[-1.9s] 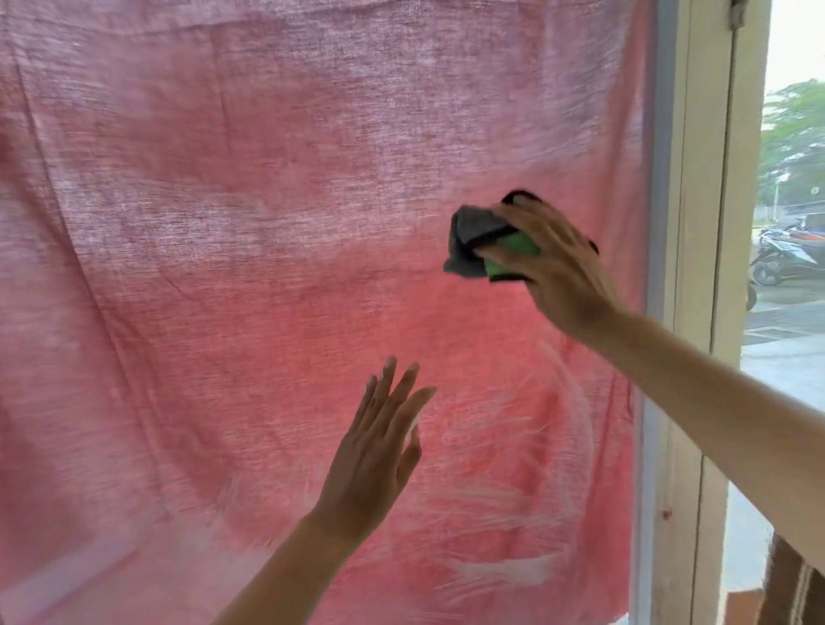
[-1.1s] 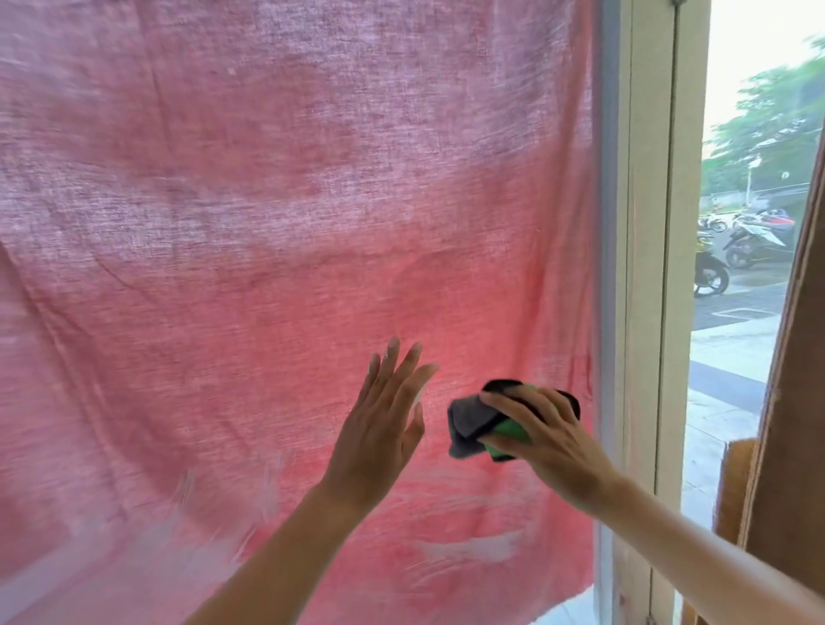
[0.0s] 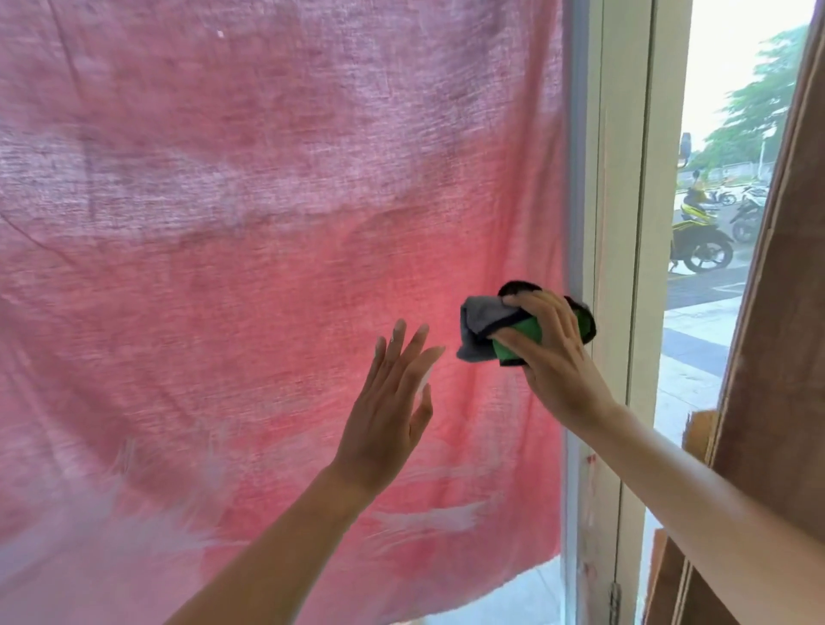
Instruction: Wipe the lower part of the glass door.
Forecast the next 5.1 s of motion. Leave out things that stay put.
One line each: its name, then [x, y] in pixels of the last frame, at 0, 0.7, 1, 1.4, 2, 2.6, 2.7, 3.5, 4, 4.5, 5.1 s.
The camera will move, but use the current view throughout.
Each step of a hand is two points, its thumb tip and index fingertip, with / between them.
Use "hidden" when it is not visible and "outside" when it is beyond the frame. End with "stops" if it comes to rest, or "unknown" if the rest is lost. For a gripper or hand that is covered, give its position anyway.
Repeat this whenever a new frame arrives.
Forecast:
gray and green cleaning cloth: [513, 325] [522, 329] [517, 282] [516, 443] [514, 386] [471, 504] [482, 478] [514, 337] [524, 299] [468, 457] [451, 446]
small clear spray bottle: hidden hidden hidden hidden hidden hidden hidden [298, 498] [295, 504] [334, 502] [342, 502]
left hand: [427, 386]/[439, 344] [425, 404]/[441, 364] [424, 423]/[437, 386] [426, 435]/[439, 401] [423, 452]/[434, 418] [415, 467]/[423, 433] [413, 471]/[420, 437] [309, 496]/[299, 463] [311, 502]/[295, 467] [347, 503]/[335, 463] [351, 504]/[338, 467]
right hand: [508, 341]/[497, 337] [522, 345]/[506, 336] [530, 304]/[502, 285] [528, 458]/[508, 444] [525, 403]/[510, 384] [496, 536]/[464, 507] [506, 505]/[476, 480] [535, 371]/[510, 337] [534, 333]/[525, 289] [480, 471]/[462, 462] [467, 461]/[444, 451]

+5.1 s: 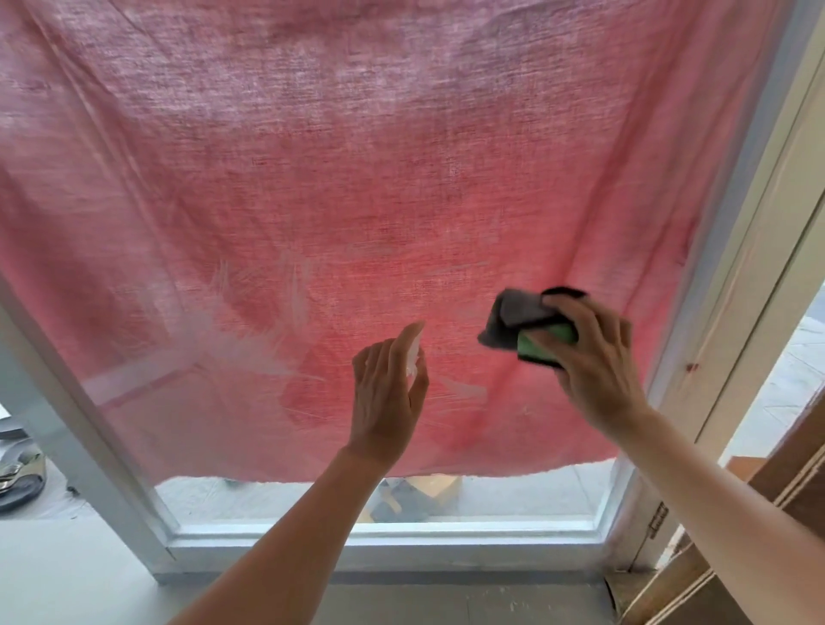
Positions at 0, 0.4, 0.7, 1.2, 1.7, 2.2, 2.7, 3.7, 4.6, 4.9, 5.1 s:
gray and green cleaning cloth: [534, 325] [522, 187] [483, 324] [470, 381] [473, 177] [444, 402] [411, 260] [382, 395] [306, 280] [337, 391] [330, 374]
small clear spray bottle: [414, 357] [386, 360] [375, 359] [365, 365] [358, 362] [337, 359] [308, 347] [256, 352] [224, 354] [213, 362] [215, 362]
left hand: [422, 361]/[414, 324] [393, 364]/[385, 325] [383, 361]/[374, 321] [372, 363]/[371, 325] [371, 358]/[363, 323] [350, 360]/[339, 323] [322, 350]/[305, 312] [267, 354]/[249, 315] [236, 359]/[215, 320] [226, 363]/[208, 323] [229, 365]/[209, 325]
right hand: [547, 344]/[526, 327] [536, 209]/[519, 185] [497, 339]/[474, 321] [485, 389]/[452, 385] [490, 194]/[468, 170] [476, 425]/[432, 409] [432, 285]/[402, 255] [414, 417]/[371, 404] [332, 303]/[295, 276] [371, 411]/[327, 396] [365, 393]/[320, 378]

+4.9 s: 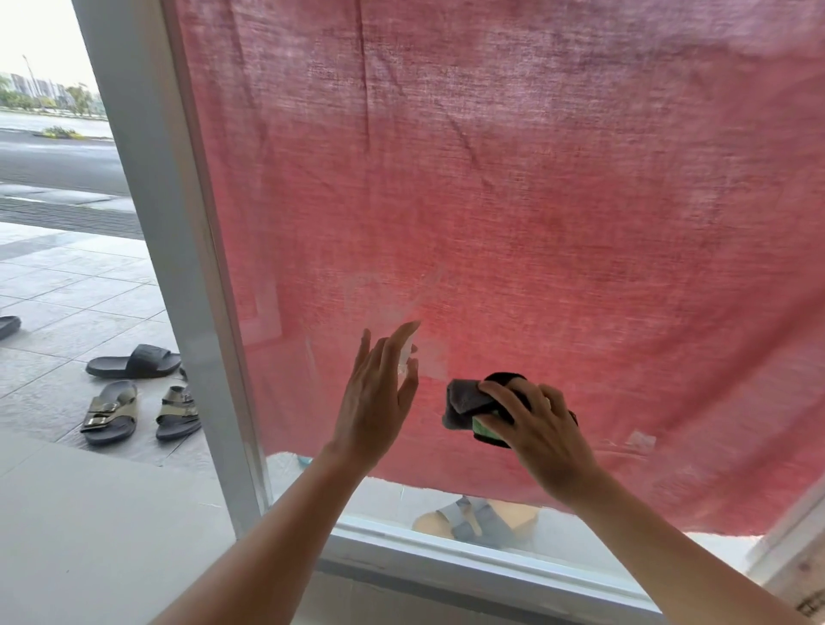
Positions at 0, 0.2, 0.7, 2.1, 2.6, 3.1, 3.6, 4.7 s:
gray and green cleaning cloth: [490, 408] [489, 391] [506, 166] [462, 147] [403, 333] [415, 265] [375, 276] [350, 291]
small clear spray bottle: [405, 360] [406, 360] [379, 343] [337, 341] [297, 357] hidden hidden [219, 364]
left hand: [412, 362]/[411, 322] [413, 365]/[411, 324] [386, 349]/[379, 309] [346, 345]/[336, 307] [315, 360]/[304, 322] [297, 334]/[290, 295] [300, 332]/[295, 295] [235, 361]/[222, 324]
right hand: [520, 436]/[484, 412] [520, 417]/[485, 394] [520, 211]/[508, 157] [470, 173]/[464, 133] [419, 348]/[395, 325] [432, 289]/[408, 254] [386, 285]/[368, 266] [370, 308]/[342, 283]

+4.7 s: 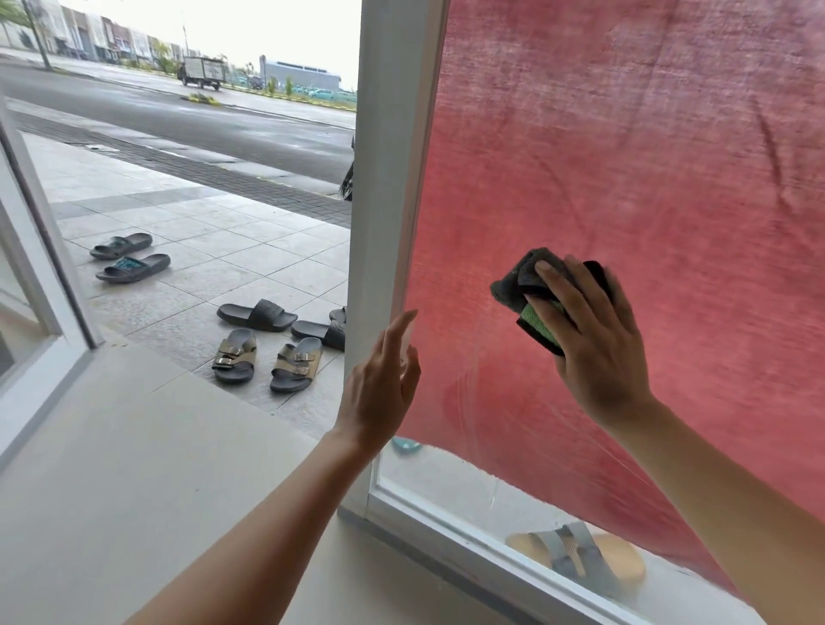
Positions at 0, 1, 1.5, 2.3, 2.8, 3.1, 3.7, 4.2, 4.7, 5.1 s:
gray and green cleaning cloth: [547, 298] [501, 279] [464, 414] [431, 337] [480, 381] [559, 307] [496, 442] [493, 327] [445, 447] [488, 345]
small clear spray bottle: [405, 348] [380, 364] [378, 357] [382, 364] [388, 373] [426, 389] [416, 417] [395, 418] [383, 427] [382, 423]
left hand: [419, 348]/[415, 309] [395, 361]/[391, 328] [393, 355]/[391, 323] [394, 363]/[389, 331] [402, 373]/[401, 339] [442, 392]/[442, 357] [430, 420]/[428, 386] [412, 428]/[398, 387] [394, 438]/[392, 399] [396, 434]/[393, 398]
right hand: [564, 319]/[541, 288] [506, 291]/[495, 272] [465, 423]/[449, 410] [436, 347]/[420, 331] [500, 394]/[472, 374] [575, 332]/[551, 298] [507, 478]/[494, 447] [502, 358]/[486, 322] [459, 469]/[438, 455] [495, 373]/[481, 347]

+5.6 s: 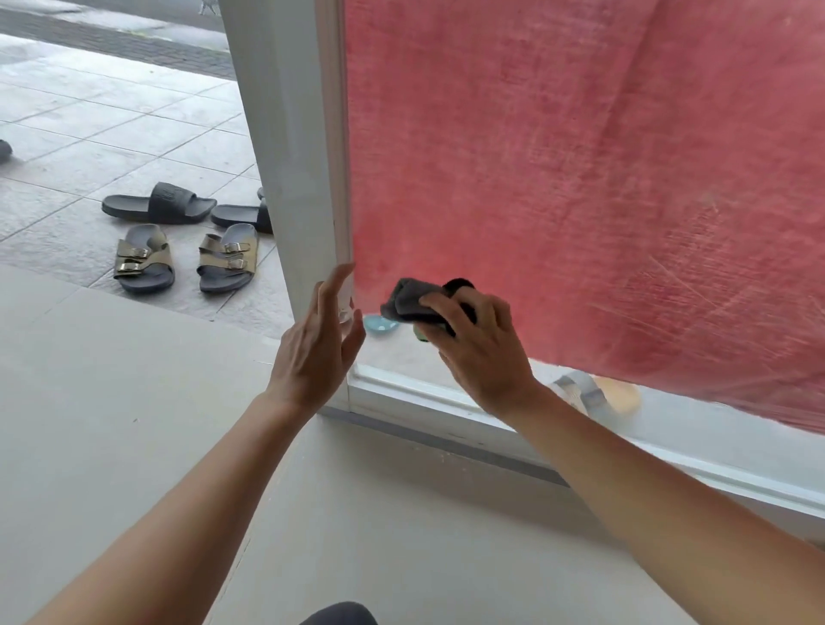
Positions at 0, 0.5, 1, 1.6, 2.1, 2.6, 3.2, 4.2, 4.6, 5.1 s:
gray and green cleaning cloth: [428, 305] [438, 275] [393, 258] [409, 373] [485, 198] [485, 196] [484, 300] [495, 326] [574, 177] [493, 371]
small clear spray bottle: [346, 303] [347, 304] [338, 312] [339, 312] [361, 312] [385, 293] [421, 302] [438, 289] [429, 289] [429, 293]
left hand: [364, 317]/[355, 266] [366, 319]/[358, 269] [357, 324]/[350, 278] [356, 326]/[348, 277] [380, 326]/[375, 276] [400, 306]/[393, 255] [436, 316]/[436, 263] [452, 305]/[455, 251] [443, 304]/[444, 250] [441, 308]/[445, 257]
right hand: [447, 331]/[424, 318] [456, 306]/[430, 286] [410, 287]/[384, 268] [418, 399]/[391, 374] [496, 235]/[472, 208] [507, 219]/[479, 193] [519, 322]/[485, 302] [519, 339]/[479, 317] [585, 212]/[569, 178] [505, 390]/[484, 382]

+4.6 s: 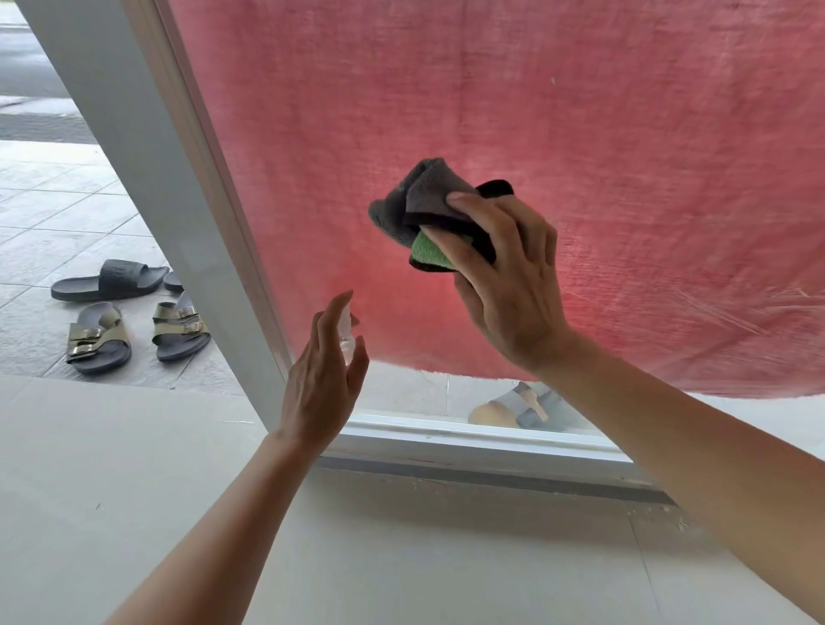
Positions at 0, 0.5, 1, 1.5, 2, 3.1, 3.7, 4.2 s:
gray and green cleaning cloth: [438, 215] [435, 393] [558, 238] [568, 208] [554, 358] [668, 405] [794, 176] [719, 380]
small clear spray bottle: [346, 330] [346, 333] [400, 332] [467, 312] [470, 317] [622, 323] [628, 312] [691, 321]
left hand: [363, 341]/[350, 293] [363, 345]/[354, 299] [416, 347]/[411, 296] [481, 329]/[479, 273] [483, 332]/[480, 280] [633, 338]/[646, 284] [640, 330]/[654, 269] [696, 339]/[721, 280]
right hand: [457, 243]/[433, 217] [449, 408]/[427, 405] [569, 261]/[552, 243] [589, 234]/[567, 213] [582, 378]/[547, 369] [684, 439]/[668, 418] [815, 204]/[798, 177] [724, 409]/[717, 380]

